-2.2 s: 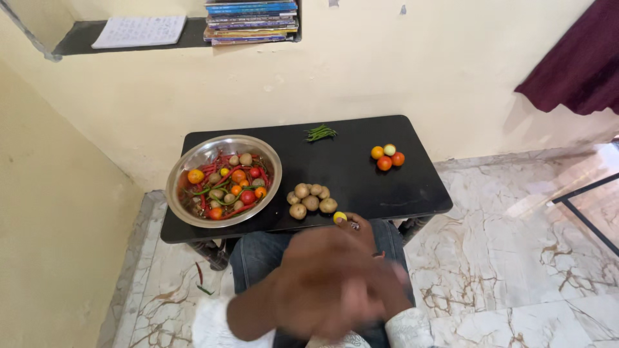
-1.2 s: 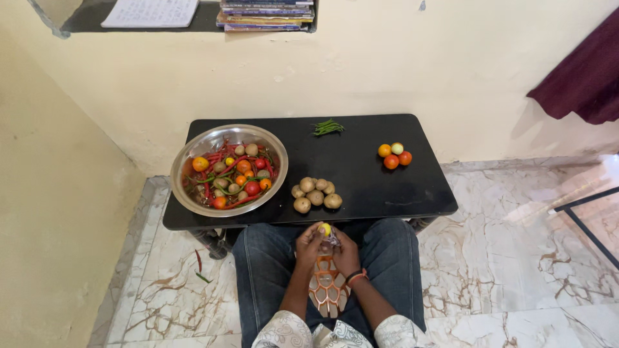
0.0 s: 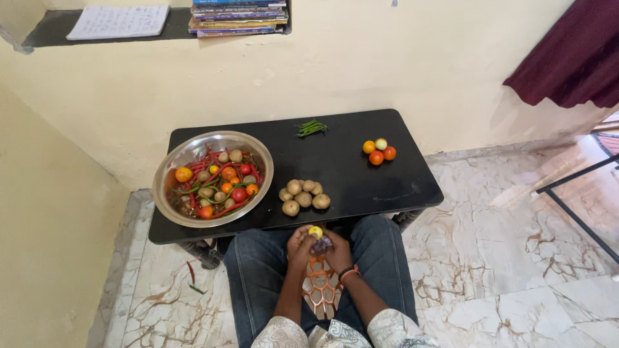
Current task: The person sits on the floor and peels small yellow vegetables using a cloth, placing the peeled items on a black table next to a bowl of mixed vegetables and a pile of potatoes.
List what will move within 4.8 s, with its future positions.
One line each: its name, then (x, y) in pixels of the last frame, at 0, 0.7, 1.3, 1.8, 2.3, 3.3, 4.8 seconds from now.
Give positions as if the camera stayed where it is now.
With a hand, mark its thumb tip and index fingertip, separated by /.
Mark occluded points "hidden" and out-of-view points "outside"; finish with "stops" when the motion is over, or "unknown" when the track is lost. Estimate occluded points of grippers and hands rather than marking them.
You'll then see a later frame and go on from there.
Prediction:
purple patterned cloth: (321, 245) (323, 249) (320, 246) (323, 231) (324, 243) (319, 246) (325, 244)

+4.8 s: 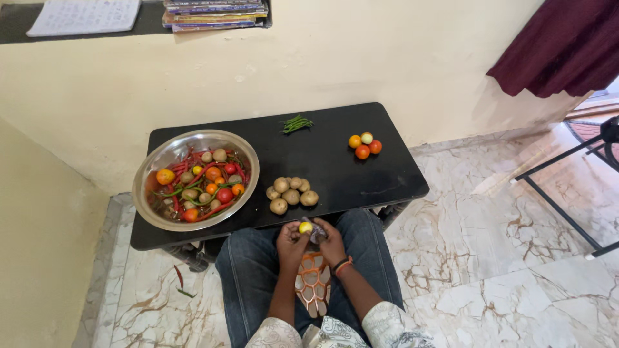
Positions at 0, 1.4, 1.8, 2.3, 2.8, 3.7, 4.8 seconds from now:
purple patterned cloth: (317, 233) (322, 236) (319, 225) (319, 235) (316, 221) (322, 229) (323, 218)
right hand: (317, 233)/(312, 217) (323, 236)/(319, 220) (324, 231)/(319, 215) (318, 234)/(316, 216) (321, 230)/(319, 212) (325, 228)/(324, 212) (326, 229)/(326, 209)

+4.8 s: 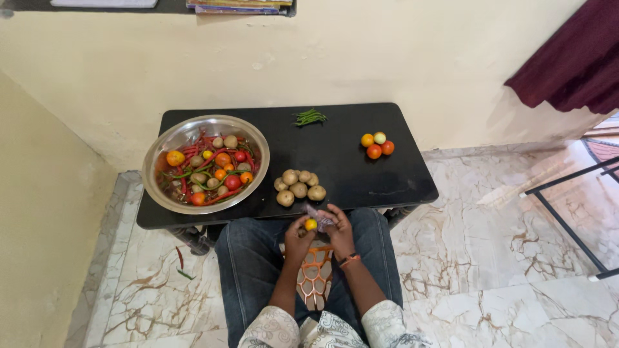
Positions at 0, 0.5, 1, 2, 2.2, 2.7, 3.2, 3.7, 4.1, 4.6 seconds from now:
small yellow lemon: (310, 224) (307, 230) (307, 228) (307, 236) (308, 230) (306, 230) (303, 229) (301, 226) (298, 234) (301, 224)
purple patterned cloth: (323, 217) (323, 229) (319, 220) (314, 222) (320, 229) (313, 225) (317, 235) (318, 225) (309, 225) (311, 236)
left hand: (318, 228)/(310, 211) (314, 229)/(308, 214) (310, 228)/(310, 213) (311, 221)/(307, 227) (312, 221)/(307, 220) (312, 227)/(309, 217) (307, 228)/(303, 217) (309, 230)/(303, 217) (308, 230)/(299, 218) (309, 225)/(300, 211)
right hand: (326, 229)/(327, 209) (324, 232)/(325, 212) (327, 231)/(327, 211) (322, 230)/(322, 209) (325, 231)/(327, 206) (323, 232)/(324, 209) (317, 236)/(316, 214) (322, 229)/(323, 207) (317, 236)/(313, 216) (315, 236)/(313, 215)

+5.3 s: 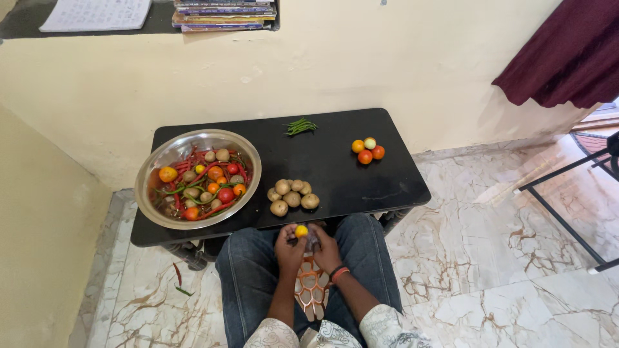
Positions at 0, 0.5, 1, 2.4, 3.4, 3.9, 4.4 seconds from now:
purple patterned cloth: (310, 240) (314, 232) (312, 246) (309, 233) (306, 244) (306, 227) (311, 235)

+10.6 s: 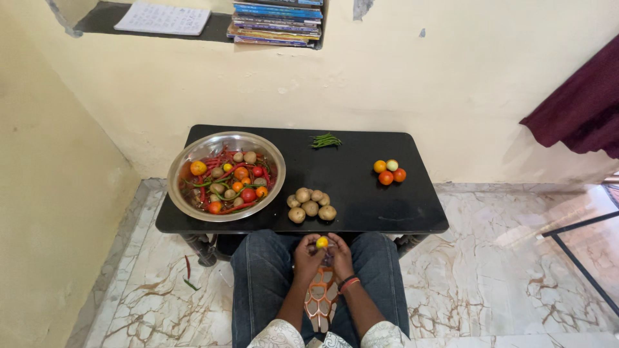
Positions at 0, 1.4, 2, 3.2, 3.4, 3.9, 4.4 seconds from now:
purple patterned cloth: (328, 256) (321, 241) (318, 247) (328, 252) (322, 246) stops
left hand: (327, 245)/(321, 235) (320, 233)/(320, 231) (319, 238)/(318, 229) (328, 242)/(320, 232) (321, 237)/(313, 231) (324, 244)/(320, 238) (320, 244)/(315, 239)

